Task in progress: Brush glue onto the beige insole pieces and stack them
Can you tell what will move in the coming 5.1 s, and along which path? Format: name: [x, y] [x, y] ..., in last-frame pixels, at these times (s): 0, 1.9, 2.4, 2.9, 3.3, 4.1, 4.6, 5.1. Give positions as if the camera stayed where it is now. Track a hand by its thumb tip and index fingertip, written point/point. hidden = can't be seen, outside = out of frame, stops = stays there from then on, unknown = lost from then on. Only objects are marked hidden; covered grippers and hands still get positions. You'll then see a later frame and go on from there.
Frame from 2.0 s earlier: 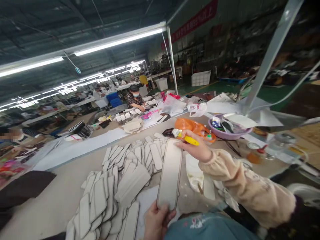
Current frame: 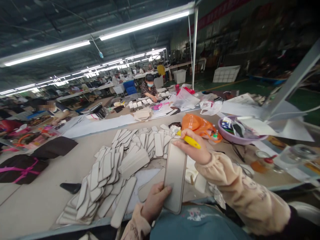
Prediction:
yellow-handled glue brush: [188, 139] [154, 146] [169, 166] [196, 174] [190, 174] [197, 175] [170, 174] [147, 181]
beige insole piece: [175, 176] [122, 168] [101, 164] [101, 161] stops
left hand: [172, 186]/[177, 185] [106, 165]/[112, 165] [104, 166]/[100, 166] [145, 199]/[144, 186] [146, 199]/[144, 187] [143, 197]/[143, 186] [142, 198]/[140, 183] [142, 197]/[139, 182]
right hand: [175, 142]/[183, 139] [148, 146]/[152, 145] [165, 165]/[166, 164] [188, 170]/[190, 174] [185, 172]/[186, 174] [190, 171]/[192, 174] [169, 170]/[169, 175] [144, 179]/[145, 184]

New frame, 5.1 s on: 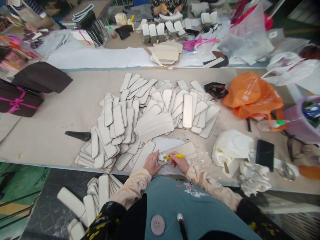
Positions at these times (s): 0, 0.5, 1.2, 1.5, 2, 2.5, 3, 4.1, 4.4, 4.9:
yellow-handled glue brush: [173, 157] [194, 150] [176, 161] [184, 157] [205, 153] [210, 151] [253, 166] [252, 176] [239, 166] [210, 160]
thin beige liner strip: hidden hidden hidden hidden hidden hidden hidden hidden [177, 154] [178, 166]
left hand: [162, 166]/[159, 150] [162, 165]/[160, 150] [162, 165]/[160, 150] [162, 164]/[160, 150] [161, 164]/[160, 150] [161, 164]/[161, 151] [148, 143]/[147, 137] [146, 135]/[147, 136] [159, 158]/[160, 159] [165, 169]/[164, 169]
right hand: [170, 154]/[169, 157] [191, 147]/[190, 149] [172, 159]/[171, 162] [180, 155]/[179, 158] [201, 150]/[200, 152] [206, 147]/[204, 149] [253, 163]/[247, 161] [252, 173]/[243, 169] [227, 168]/[230, 162] [201, 163]/[206, 161]

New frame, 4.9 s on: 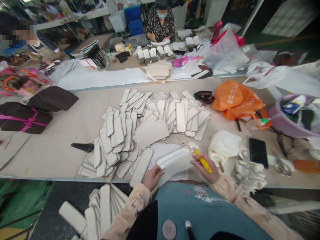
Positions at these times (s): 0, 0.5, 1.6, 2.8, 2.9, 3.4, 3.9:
yellow-handled glue brush: [201, 159] [195, 151] [193, 149] [209, 166] [211, 168] [225, 172] [228, 154]
beige insole piece: [173, 157] [173, 157] [173, 157] [174, 157] [174, 158] [180, 162] [185, 143]
thin beige liner strip: [174, 168] [173, 157] [174, 156] [174, 156] [174, 157] [181, 161] [191, 146]
left hand: [163, 172]/[162, 172] [158, 163]/[155, 162] [158, 162]/[156, 161] [158, 162]/[156, 160] [158, 162]/[157, 161] [165, 162]/[166, 158] [182, 127]/[176, 111]
right hand: [193, 162]/[198, 160] [189, 151]/[192, 152] [188, 150]/[190, 151] [205, 169]/[205, 168] [206, 170]/[206, 169] [216, 174]/[220, 172] [214, 159]/[220, 151]

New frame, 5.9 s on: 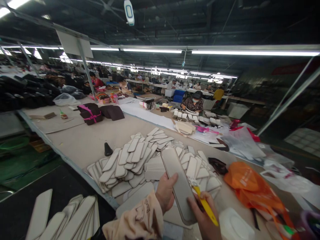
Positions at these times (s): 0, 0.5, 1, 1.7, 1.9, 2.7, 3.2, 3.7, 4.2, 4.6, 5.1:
yellow-handled glue brush: [205, 203] [205, 204] [205, 208] [214, 202] [219, 208] outside outside outside outside outside outside
beige insole piece: [179, 185] [175, 176] [176, 181] [181, 181] [184, 182] [191, 187] [219, 206] [233, 220] [217, 208] [213, 203] [219, 204]
thin beige liner strip: [179, 185] [175, 176] [176, 181] [181, 181] [183, 183] [191, 187] hidden hidden hidden hidden hidden
crumpled white rag: outside outside outside outside outside outside outside outside [276, 234] [295, 239] [263, 235]
left hand: [180, 174]/[180, 172] [178, 169]/[177, 167] [178, 170]/[177, 168] [183, 182]/[185, 182] [181, 185]/[186, 179] [196, 191]/[191, 187] [214, 207]/[216, 203] [216, 205]/[231, 208] [201, 195]/[217, 199] [196, 187]/[211, 193] [208, 186]/[220, 192]
right hand: [190, 200]/[198, 200] [195, 199]/[201, 200] [190, 201]/[199, 201] [200, 197]/[208, 199] [205, 200]/[213, 202] outside outside outside outside outside outside

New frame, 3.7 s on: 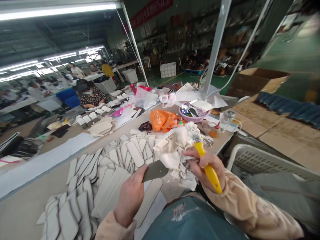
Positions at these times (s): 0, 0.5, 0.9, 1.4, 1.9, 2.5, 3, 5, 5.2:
yellow-handled glue brush: [206, 163] [177, 162] [180, 164] [160, 174] [177, 157] [156, 166] [169, 163] hidden [176, 176]
beige insole piece: [153, 171] [139, 183] [135, 184] [134, 184] [133, 181] [132, 173] [131, 170] [120, 196] [121, 197]
crumpled white rag: [176, 153] [163, 155] [165, 151] [160, 164] [163, 156] [154, 155] [154, 155] hidden [192, 171]
left hand: [139, 180]/[147, 167] [125, 193]/[135, 178] [116, 194]/[130, 179] [117, 185]/[130, 173] [114, 185]/[126, 172] [122, 179]/[129, 172] [118, 179]/[126, 170] [108, 190]/[113, 185] [107, 193]/[113, 186]
right hand: [190, 162]/[201, 168] [170, 163]/[173, 169] [171, 167]/[173, 171] [161, 179]/[164, 181] [172, 164]/[175, 168] [156, 171]/[154, 175] [164, 168]/[165, 173] unknown

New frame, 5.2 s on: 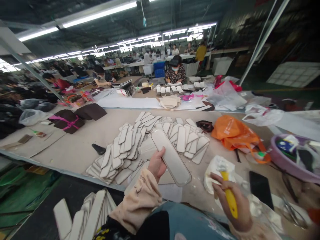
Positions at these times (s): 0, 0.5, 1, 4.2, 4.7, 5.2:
yellow-handled glue brush: [229, 195] [198, 178] [193, 171] hidden hidden [156, 173]
beige insole piece: [171, 157] [164, 161] [162, 157] hidden hidden outside
left hand: [166, 146]/[170, 146] [161, 149]/[164, 148] [161, 147]/[163, 147] unknown
right hand: [216, 187]/[223, 191] [188, 176]/[193, 179] [183, 172]/[190, 174] unknown

